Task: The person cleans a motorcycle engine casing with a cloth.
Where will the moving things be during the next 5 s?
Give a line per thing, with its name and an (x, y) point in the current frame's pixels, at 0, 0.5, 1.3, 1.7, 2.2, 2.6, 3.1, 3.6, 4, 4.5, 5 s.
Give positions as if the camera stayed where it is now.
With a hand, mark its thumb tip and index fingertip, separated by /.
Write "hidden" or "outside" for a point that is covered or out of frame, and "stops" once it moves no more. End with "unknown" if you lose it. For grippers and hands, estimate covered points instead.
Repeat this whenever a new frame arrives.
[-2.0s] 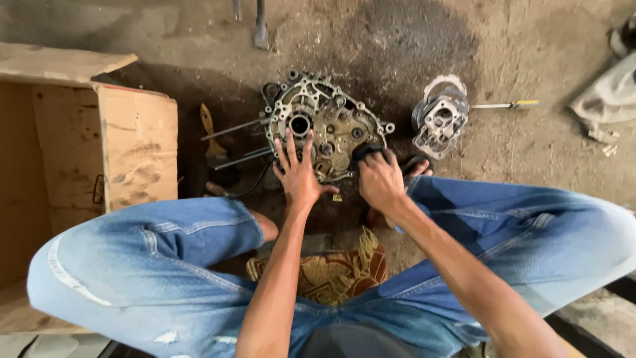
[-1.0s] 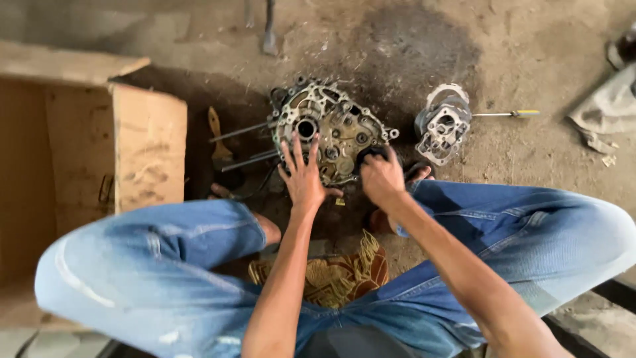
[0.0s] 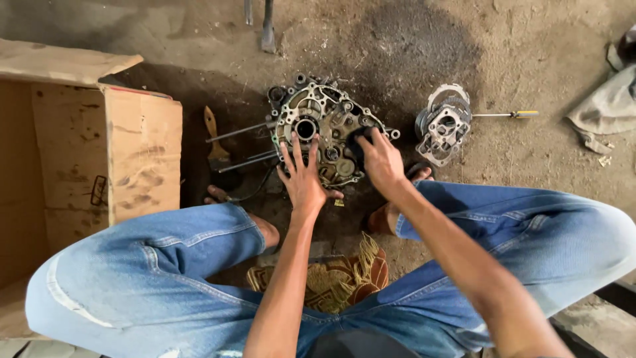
dark cleaning cloth: (359, 142) (358, 144) (357, 140) (358, 136) (357, 141) (374, 157) (363, 149) (367, 149) (367, 154) (360, 153) (360, 150)
right hand: (370, 154)/(359, 135) (371, 148)/(363, 131) (369, 155)/(366, 132) (352, 154)/(368, 130) (365, 157)/(360, 140) (380, 150)/(387, 131) (364, 171)/(362, 155) (367, 165)/(369, 143) (365, 170)/(363, 149) (363, 171)/(360, 151) (359, 169)/(358, 147)

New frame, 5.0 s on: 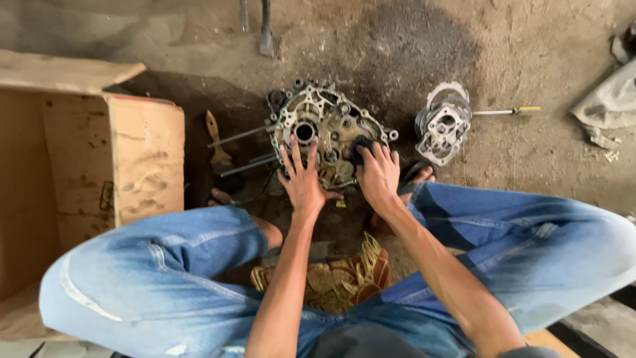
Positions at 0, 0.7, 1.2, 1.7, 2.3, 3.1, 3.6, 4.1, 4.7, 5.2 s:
dark cleaning cloth: (361, 150) (360, 143) (369, 145) (357, 140) (357, 142) (372, 157) (388, 151) (386, 136) (360, 126) (362, 126)
right hand: (360, 169)/(358, 147) (361, 155)/(357, 131) (366, 164)/(366, 140) (361, 156)/(359, 137) (361, 155)/(358, 144) (371, 168)/(369, 154) (385, 155)/(390, 151) (381, 131)/(385, 124) (368, 147)/(359, 126) (365, 152)/(364, 127)

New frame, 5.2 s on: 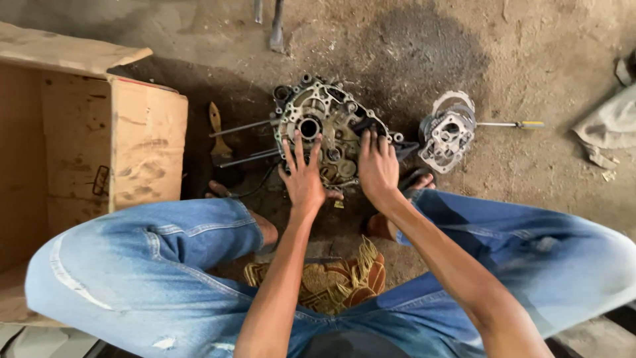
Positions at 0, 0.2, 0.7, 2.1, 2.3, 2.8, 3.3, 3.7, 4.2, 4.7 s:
dark cleaning cloth: (368, 127) (368, 127) (375, 150) (372, 132) (373, 133) (372, 132) (363, 132) (361, 142) (363, 132) (364, 143)
right hand: (369, 154)/(369, 129) (362, 155)/(364, 129) (369, 171)/(373, 147) (383, 167)/(377, 139) (376, 174)/(380, 156) (379, 159)/(375, 134) (373, 151)/(368, 122) (368, 166)/(361, 138) (366, 157)/(360, 134) (372, 163)/(355, 139)

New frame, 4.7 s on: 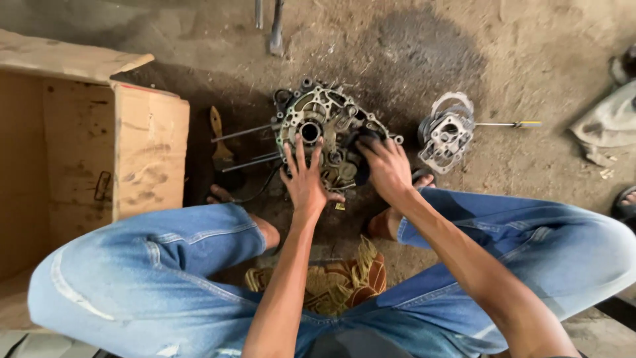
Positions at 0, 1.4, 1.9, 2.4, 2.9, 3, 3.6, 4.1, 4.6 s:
dark cleaning cloth: (363, 145) (367, 145) (376, 162) (353, 169) (348, 171) (349, 172) (339, 175) (367, 174) (357, 172)
left hand: (343, 200)/(319, 137) (338, 193)/(284, 146) (333, 189)/(280, 144) (334, 188)/(279, 145) (333, 189)/(281, 146) (333, 190)/(279, 145) (331, 187)/(278, 142) stops
right hand: (371, 165)/(354, 142) (371, 175)/(352, 151) (378, 187)/(358, 173) (365, 197)/(342, 181) (359, 195)/(345, 180) (363, 193)/(346, 177) (358, 203)/(333, 184) (371, 193)/(368, 177) (365, 200)/(350, 184)

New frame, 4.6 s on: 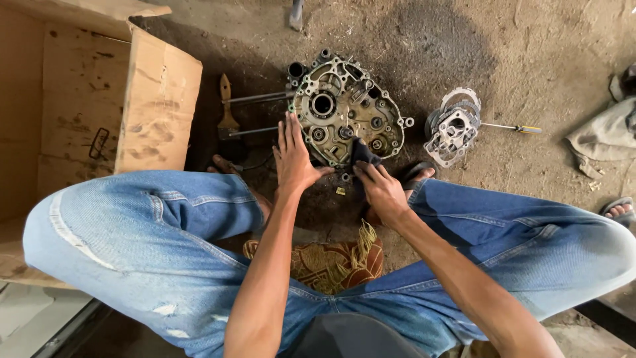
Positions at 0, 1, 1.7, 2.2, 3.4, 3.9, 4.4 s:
dark cleaning cloth: (363, 156) (361, 153) (382, 166) (391, 170) (361, 185) (370, 179) (376, 175)
right hand: (368, 185)/(355, 167) (362, 176)/(357, 159) (383, 164)/(387, 156) (391, 164)/(396, 156) (368, 186)/(369, 160) (375, 179)/(375, 159) (379, 163)/(389, 161)

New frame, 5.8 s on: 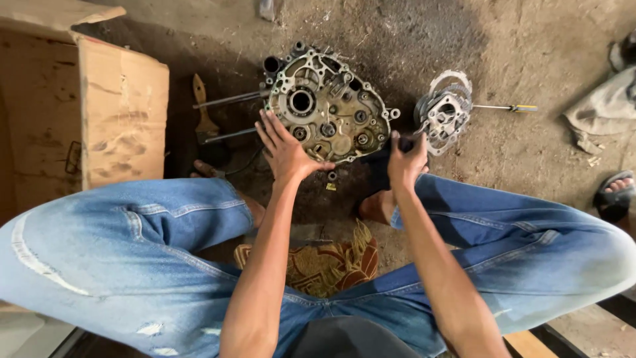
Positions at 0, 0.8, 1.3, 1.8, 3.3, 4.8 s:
dark cleaning cloth: (396, 151) (385, 157) (371, 166) (368, 166) (373, 163) (391, 136)
right hand: (391, 134)/(405, 138) (390, 141)/(401, 137) (379, 151)/(399, 147) (373, 147)/(393, 144) (383, 140)/(393, 141) (386, 129)/(398, 128)

